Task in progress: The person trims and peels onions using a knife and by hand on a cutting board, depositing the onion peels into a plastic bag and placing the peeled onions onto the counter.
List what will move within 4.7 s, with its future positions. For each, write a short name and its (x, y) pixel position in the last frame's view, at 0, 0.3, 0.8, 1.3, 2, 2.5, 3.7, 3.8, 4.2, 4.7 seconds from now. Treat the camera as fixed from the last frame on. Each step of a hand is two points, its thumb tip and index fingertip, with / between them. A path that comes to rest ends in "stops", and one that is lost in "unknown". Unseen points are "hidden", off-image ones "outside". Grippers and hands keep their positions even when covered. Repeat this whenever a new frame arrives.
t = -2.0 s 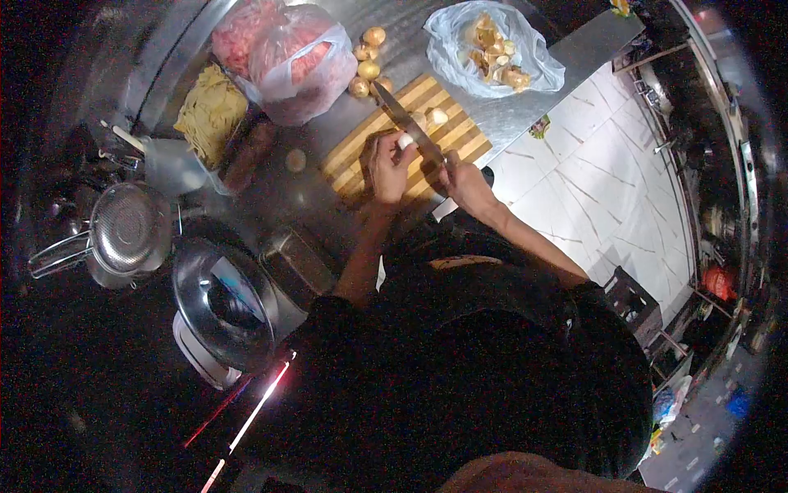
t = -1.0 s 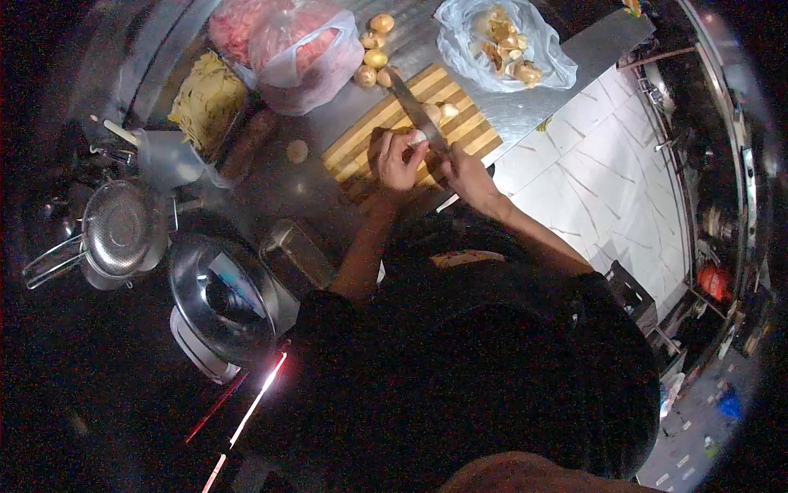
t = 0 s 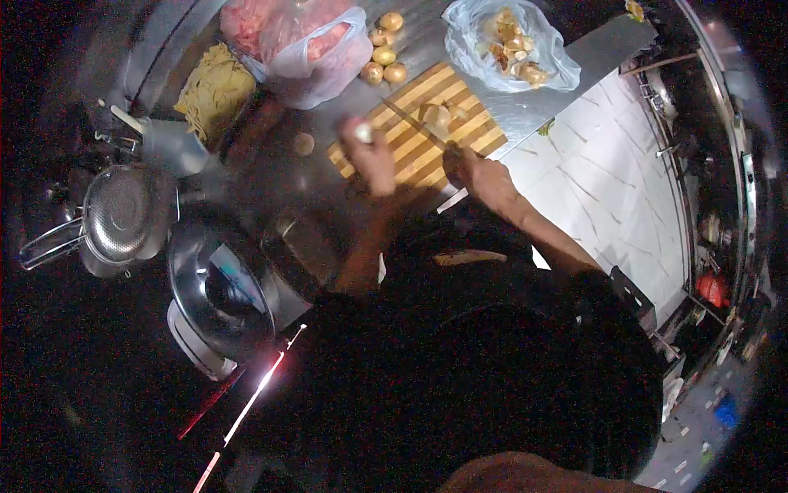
large kitchen knife: (428, 133) (469, 99) (427, 86) (496, 25) (547, 35) (552, 55) (486, 117) (479, 126) (472, 132) (472, 135)
small peeled white onion: (362, 131) (310, 117) (318, 119) (325, 121) stops
small yellow onion: (394, 73) (394, 73) (394, 73) (394, 73) (394, 73) (394, 73) (442, 113) stops
clump of onion peel and trimmings: (438, 117) (438, 117) (431, 114) (496, 49) hidden hidden hidden hidden hidden hidden
pale blue plastic bag of peels: (511, 47) (511, 47) (511, 47) (511, 47) (485, 43) (489, 41) (497, 51) stops
left hand: (377, 129)/(364, 121) (321, 116)/(309, 106) (325, 114)/(314, 103) (418, 75)/(399, 63) (444, 50)/(447, 29) (520, 96)/(524, 81) (448, 123)/(443, 102) (449, 122)/(441, 103) stops
right hand: (462, 169)/(469, 158) (463, 134)/(482, 114) (438, 127)/(450, 98) (503, 59)/(515, 54) (547, 55)/(549, 48) (549, 85)/(559, 74) (504, 158)/(509, 154) (497, 166)/(503, 161) (488, 172)/(494, 165) (495, 180)/(501, 171)

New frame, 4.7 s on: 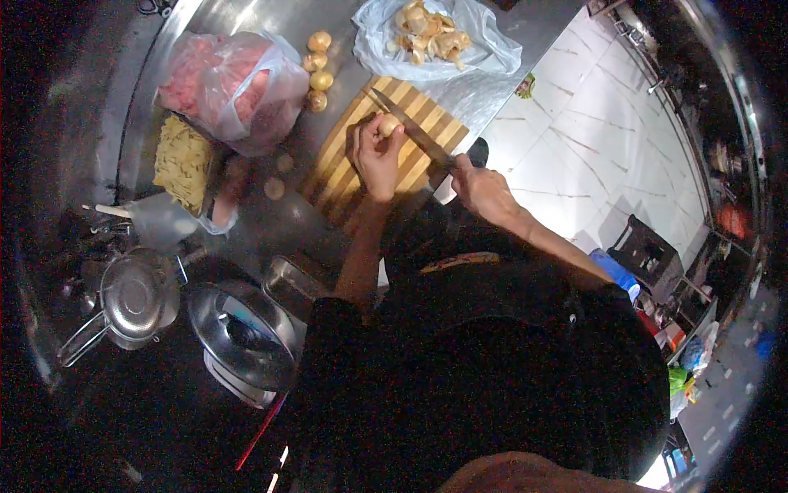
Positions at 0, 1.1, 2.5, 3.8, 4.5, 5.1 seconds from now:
large kitchen knife: (422, 139) (414, 135) (409, 150) (389, 124) (401, 110) (348, 133)
small yellow onion: (388, 124) (379, 130) (377, 137) (376, 145) (366, 143) hidden
left hand: (401, 128)/(384, 117) (387, 144)/(381, 119) (385, 140)/(367, 129) (388, 142)/(372, 133) (360, 143)/(366, 130) (361, 133)/(356, 117)
right hand: (457, 180)/(462, 169) (442, 167)/(449, 158) (444, 188)/(446, 169) (410, 164)/(419, 152) (421, 147)/(417, 123) (382, 156)/(382, 113)

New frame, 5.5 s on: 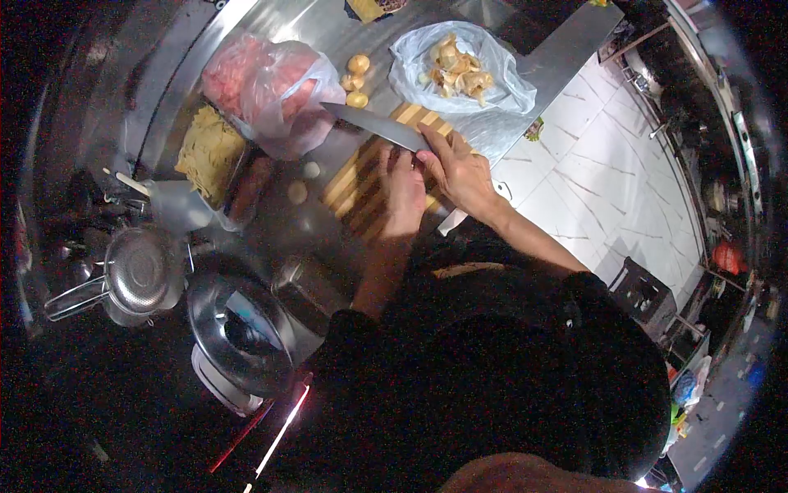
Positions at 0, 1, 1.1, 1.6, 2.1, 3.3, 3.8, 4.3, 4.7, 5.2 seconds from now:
large kitchen knife: (394, 131) (446, 57) (445, 48) (447, 48) (450, 43) (436, 40) (438, 41) (430, 53) (439, 42) (439, 43)
left hand: (405, 142)/(400, 133) (424, 68)/(429, 65) (425, 65)/(428, 63) (440, 56)/(428, 52) (439, 54)/(434, 51) (430, 55)/(419, 50) (439, 59)/(426, 51) (426, 60)/(426, 52) (432, 62)/(428, 52) (421, 63)/(426, 63)
right hand: (422, 158)/(427, 127) (470, 61)/(468, 75) (470, 59)/(466, 75) (465, 58)/(456, 66) (469, 51)/(459, 58) (459, 54)/(448, 66) (459, 58)/(450, 66) (455, 63)/(447, 65) (458, 53)/(452, 70) (459, 55)/(456, 75)

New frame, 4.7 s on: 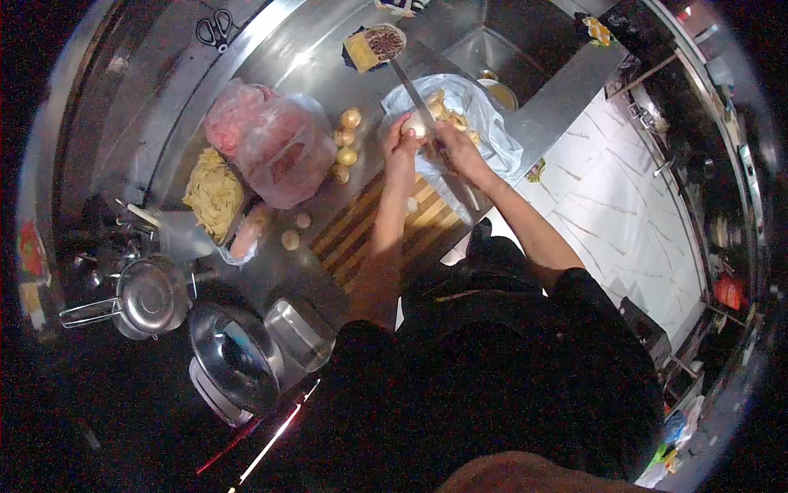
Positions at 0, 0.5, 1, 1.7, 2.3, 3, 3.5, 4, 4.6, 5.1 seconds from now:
large kitchen knife: (421, 107) (421, 109) (423, 117) (426, 101) (443, 112) (437, 214) (428, 227) (417, 218) (413, 224) (411, 223)
small yellow onion: (414, 127) (416, 131) (409, 125) (413, 138) (382, 179) (370, 205) (383, 210) stops
onion skin and cut ends: hidden hidden hidden (424, 120) (395, 167) (380, 201) (393, 201) (394, 196) (406, 199) (406, 199)
left hand: (414, 128)/(412, 116) (404, 127)/(411, 125) (397, 123)/(405, 118) (408, 131)/(417, 126) (381, 177)/(380, 168) (372, 213)/(365, 200) (391, 218)/(383, 204) stops
right hand: (438, 121)/(434, 135) (439, 123)/(438, 140) (441, 124)/(426, 144) (446, 122)/(442, 129) (445, 125)/(449, 117) (452, 240)/(451, 220) (447, 255)/(446, 232) (445, 257)/(444, 246) (439, 259)/(443, 249) (433, 255)/(437, 244)

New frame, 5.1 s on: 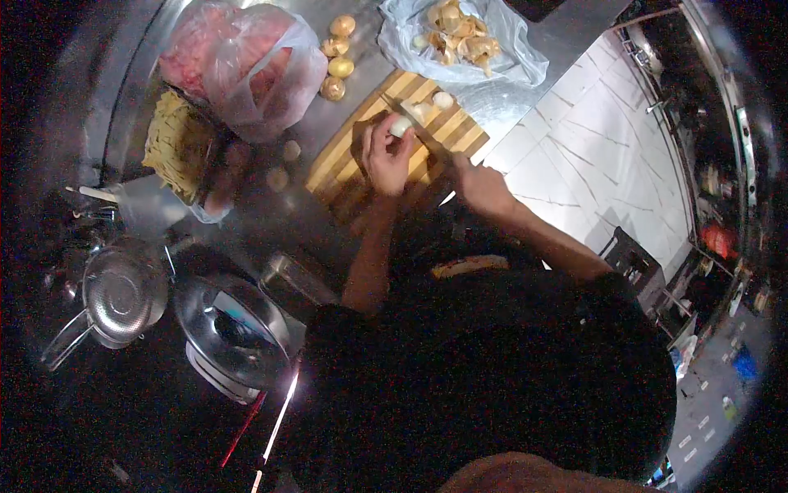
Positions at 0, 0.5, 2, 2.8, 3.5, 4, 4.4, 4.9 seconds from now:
large kitchen knife: (427, 139) (424, 137) (503, 28) (476, 31) (448, 130) (435, 134) (428, 124) (415, 113)
small yellow onion: (400, 126) (380, 127) (306, 151) stops
small yellow onion: (332, 89) (332, 89) (332, 89) (325, 89) (412, 129) stops
onion skin and cut ends: (420, 111) (420, 111) (452, 12) hidden hidden hidden hidden hidden
left hand: (409, 131)/(394, 117) (378, 134)/(372, 116) (454, 11)/(439, 3) (338, 86)/(319, 81) (427, 137)/(408, 119) (422, 137)/(404, 121) stops
right hand: (457, 175)/(460, 162) (445, 170)/(453, 157) (515, 53)/(516, 53) (494, 60)/(499, 52) (472, 171)/(478, 153) (467, 173)/(470, 162) (454, 162)/(459, 149) (444, 150)/(445, 133)

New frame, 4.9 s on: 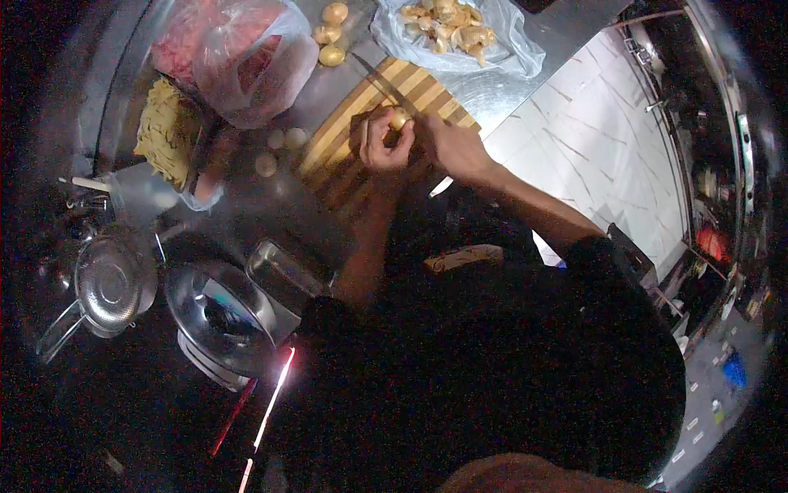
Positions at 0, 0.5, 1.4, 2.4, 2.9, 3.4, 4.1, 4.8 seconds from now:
large kitchen knife: (404, 101) (423, 125) (425, 125) (423, 120) (409, 123) (402, 120) (397, 105) (470, 57)
small yellow onion: (398, 120) (395, 120) (388, 120) (379, 126) (382, 123) (378, 121) (377, 118) (394, 85)
left hand: (409, 123)/(392, 115) (410, 126)/(395, 117) (409, 131)/(399, 120) (391, 123)/(382, 108) (392, 125)/(376, 107) (392, 123)/(374, 113) (395, 116)/(377, 108) (406, 88)/(396, 69)
right hand: (432, 138)/(434, 122) (454, 165)/(457, 145) (451, 166)/(455, 149) (451, 163)/(458, 147) (436, 164)/(442, 146) (430, 165)/(436, 147) (422, 148)/(431, 131) (478, 96)/(474, 83)

